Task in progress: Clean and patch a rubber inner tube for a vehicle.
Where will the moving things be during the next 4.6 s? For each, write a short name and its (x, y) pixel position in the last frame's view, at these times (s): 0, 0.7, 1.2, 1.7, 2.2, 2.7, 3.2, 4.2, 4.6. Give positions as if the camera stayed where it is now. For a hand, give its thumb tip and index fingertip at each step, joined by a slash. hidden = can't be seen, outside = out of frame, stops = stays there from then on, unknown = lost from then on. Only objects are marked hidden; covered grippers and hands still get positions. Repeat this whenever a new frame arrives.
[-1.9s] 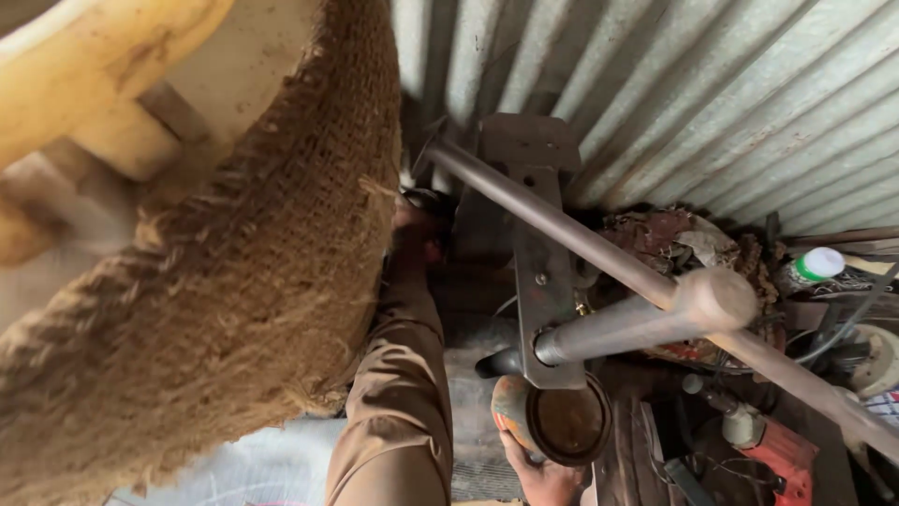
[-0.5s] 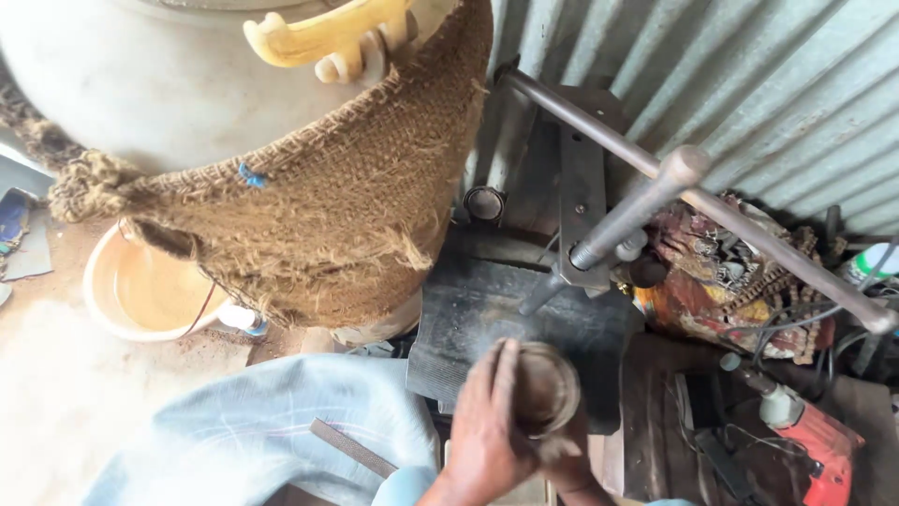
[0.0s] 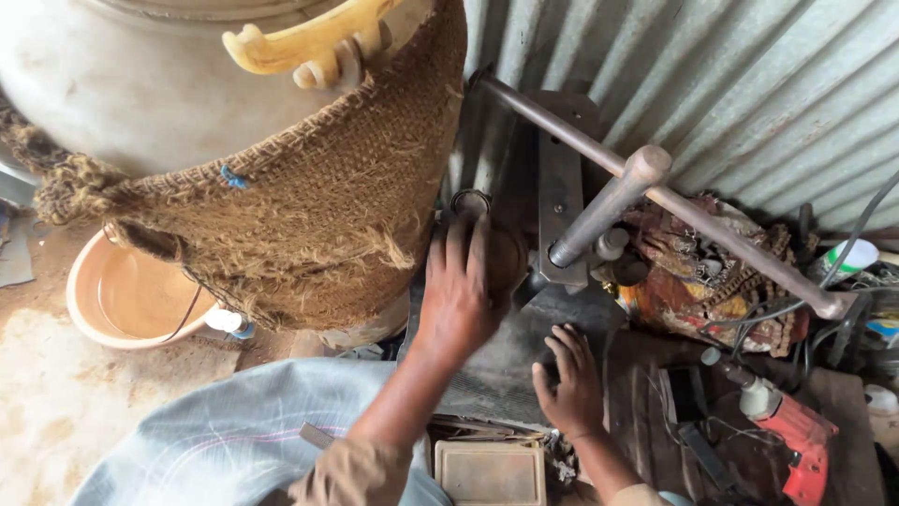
round metal can: (494, 259) (478, 164) (472, 169) (470, 153) (471, 170) hidden hidden hidden hidden
tan plastic box with hinged lid: (489, 472) (489, 472) (489, 472) (489, 472) (489, 472) (489, 472) (489, 472) (518, 476) outside
left hand: (503, 295)/(480, 214) (508, 189)/(462, 144) (477, 170)/(445, 148) (474, 177)/(452, 147) (382, 445)/(371, 421) outside outside outside outside
right hand: (538, 364)/(550, 337) (540, 349)/(551, 324) (538, 349)/(550, 318) (542, 342)/(553, 310) (542, 344)/(552, 319) (574, 369)/(573, 353) outside (530, 446)/(528, 436) outside

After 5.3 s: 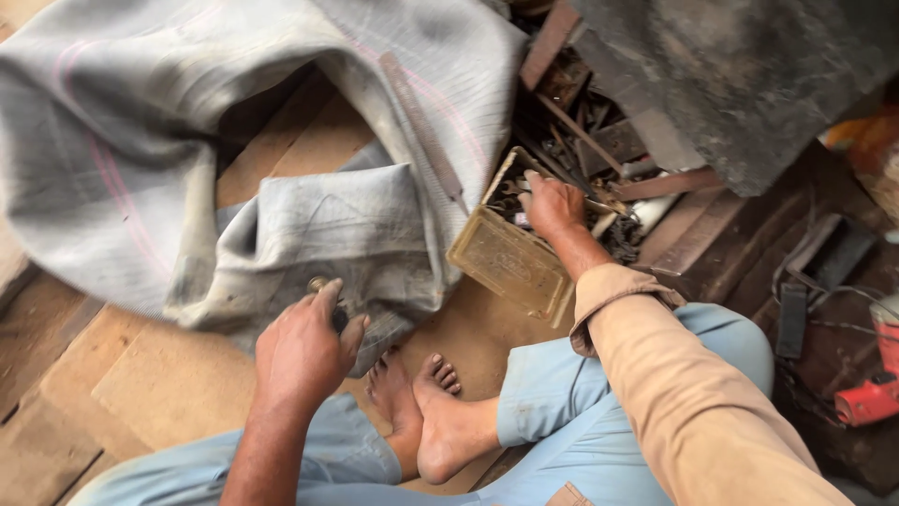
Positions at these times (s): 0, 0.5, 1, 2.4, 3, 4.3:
small black rubber patch strip: hidden (532, 250) (405, 381) (425, 304) (442, 310) (473, 342)
left hand: (362, 320)/(333, 284) (398, 337)/(386, 311) (402, 388)/(415, 359) (427, 316)/(422, 304) (436, 314)/(435, 305) (463, 353)/(461, 341)
right hand: (520, 197)/(527, 175) (554, 237)/(546, 235) (425, 402)/(411, 396) (558, 253)/(557, 240) (554, 247)/(553, 237) (489, 333)/(489, 329)

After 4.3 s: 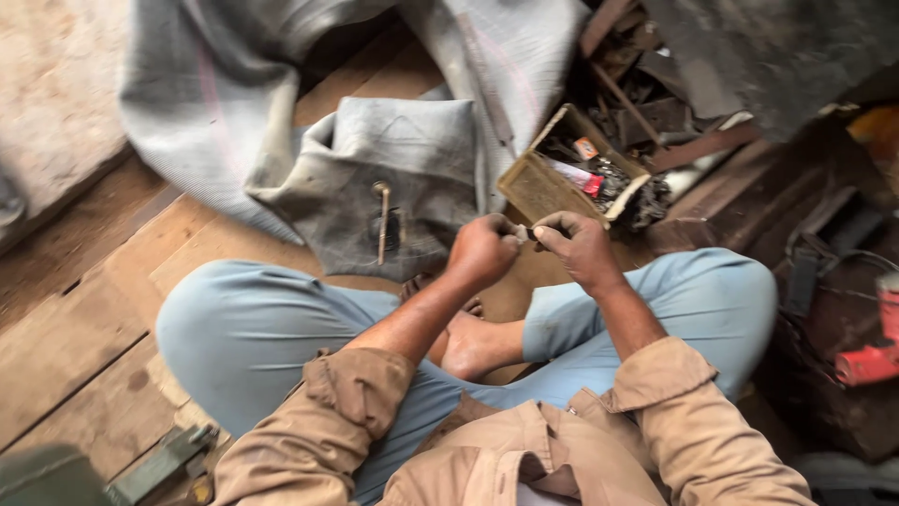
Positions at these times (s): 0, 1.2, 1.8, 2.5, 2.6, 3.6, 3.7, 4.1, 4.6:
small black rubber patch strip: (523, 235) (546, 226) (469, 219) (436, 176) (435, 174) (409, 206) (409, 206) (407, 211) (412, 214)
grey rubber inner tube: (358, 112) (358, 112) (358, 112) (367, 119) (367, 119) (380, 125) stops
left hand: (514, 237)/(512, 231) (400, 118)/(370, 94) (299, 201)/(259, 228) (387, 222)/(396, 215) (378, 224)/(390, 214) (368, 231)/(386, 218) stops
right hand: (538, 230)/(536, 230) (564, 219)/(571, 220) (474, 216)/(472, 213) (436, 181)/(435, 173) (436, 178)/(435, 170) (410, 212)/(404, 204) (409, 212)/(404, 204) (403, 218)/(405, 205) (412, 221)/(411, 211)

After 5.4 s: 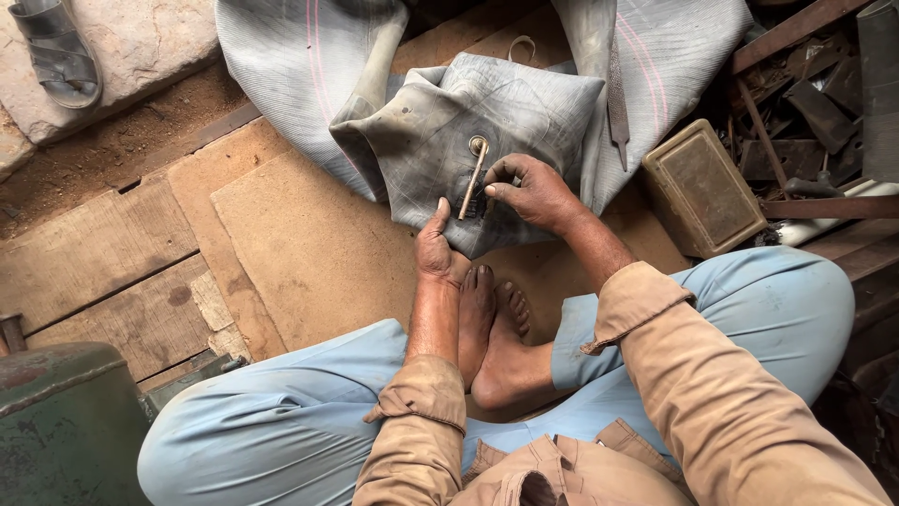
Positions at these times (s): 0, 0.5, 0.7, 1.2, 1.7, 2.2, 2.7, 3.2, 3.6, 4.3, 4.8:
grey rubber inner tube: (473, 91) (474, 89) (476, 90) (475, 88) (471, 91) (481, 66) (508, 52) (491, 61) (496, 53) (500, 42) (451, 67)
white roll of patch material: (829, 216) (829, 216) (829, 216) (829, 216) (829, 216) (829, 216) (829, 216) (784, 225) (818, 221) (838, 222) outside
left hand: (439, 199)/(459, 191) (439, 199)/(460, 195) (440, 199)/(461, 194) (437, 200)/(460, 191) (434, 202)/(458, 191) (421, 198)/(438, 187) (404, 212)/(416, 231) (396, 214)/(412, 241) (396, 214)/(409, 246) (400, 214)/(415, 248) (527, 251)/(529, 281)
right hand: (488, 193)/(489, 184) (486, 189)/(488, 180) (486, 193)/(485, 178) (493, 194)/(497, 185) (493, 194)/(485, 180) (646, 203)/(644, 191) (753, 259)/(757, 254) (764, 239)/(765, 240) (747, 255)/(751, 251) (734, 254)/(731, 253) (821, 282)/(830, 262)

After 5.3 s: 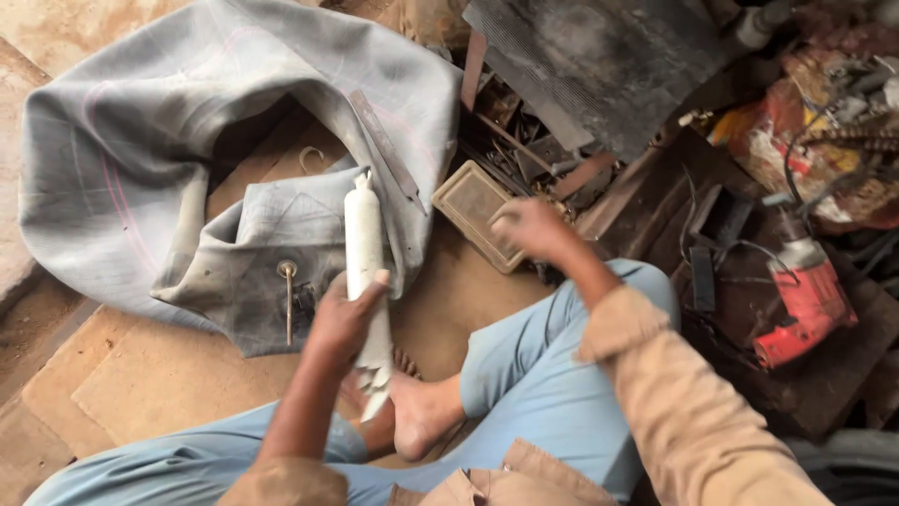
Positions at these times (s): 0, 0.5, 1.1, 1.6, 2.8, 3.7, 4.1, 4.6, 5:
white roll of patch material: (368, 288) (344, 245) (323, 253) (316, 281) (385, 283) (387, 307) (397, 278) (355, 246) (319, 247)
large metal scissors: hidden hidden (546, 212) (480, 264) (450, 255) (444, 266) (455, 248) (479, 238) (417, 292)
left hand: (386, 278)/(378, 278) (327, 252)/(356, 259) (333, 243)/(347, 229) (336, 251)/(345, 238) (403, 260)/(383, 259) (392, 266)/(383, 252) (427, 276)/(428, 273) (385, 245)/(375, 231) (337, 247)/(328, 245)
right hand: (496, 229)/(496, 220) (547, 213)/(544, 205) (549, 210)/(553, 212) (466, 287)/(468, 281) (418, 307)/(427, 284) (415, 318)/(427, 285) (421, 296)/(427, 283) (438, 281)/(444, 277) (416, 331)/(434, 350)

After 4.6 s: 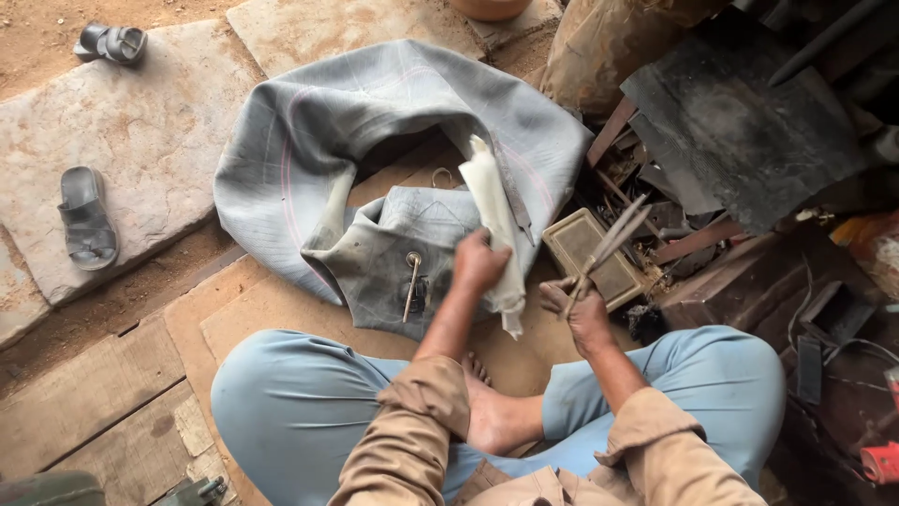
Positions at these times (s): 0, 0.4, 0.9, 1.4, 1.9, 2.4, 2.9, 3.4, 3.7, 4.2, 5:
white roll of patch material: (494, 232) (451, 231) (455, 222) (456, 220) (456, 219) (456, 219) (457, 219) (452, 217) stops
large metal scissors: (596, 259) (530, 289) (484, 304) (478, 278) (478, 274) (476, 281) (475, 275) (469, 271) (467, 275) (468, 264) (465, 272)
left hand: (508, 244)/(500, 231) (455, 240)/(446, 237) (459, 248)/(454, 244) (457, 254)/(451, 248) (456, 254)/(453, 248) (456, 256)/(452, 249) (455, 249)/(455, 250) (452, 250)/(453, 251) (447, 241)/(450, 252) (456, 252)/(459, 260) (451, 240)/(448, 246)
right hand: (548, 286)/(551, 286) (522, 321)/(529, 347) (495, 317)/(501, 355) (476, 287)/(484, 322) (477, 284)/(487, 314) (466, 302)/(483, 318) (464, 291)/(483, 310) (460, 288)/(479, 307) (460, 299)/(473, 312) (464, 275)/(475, 304) (460, 291)/(475, 308)

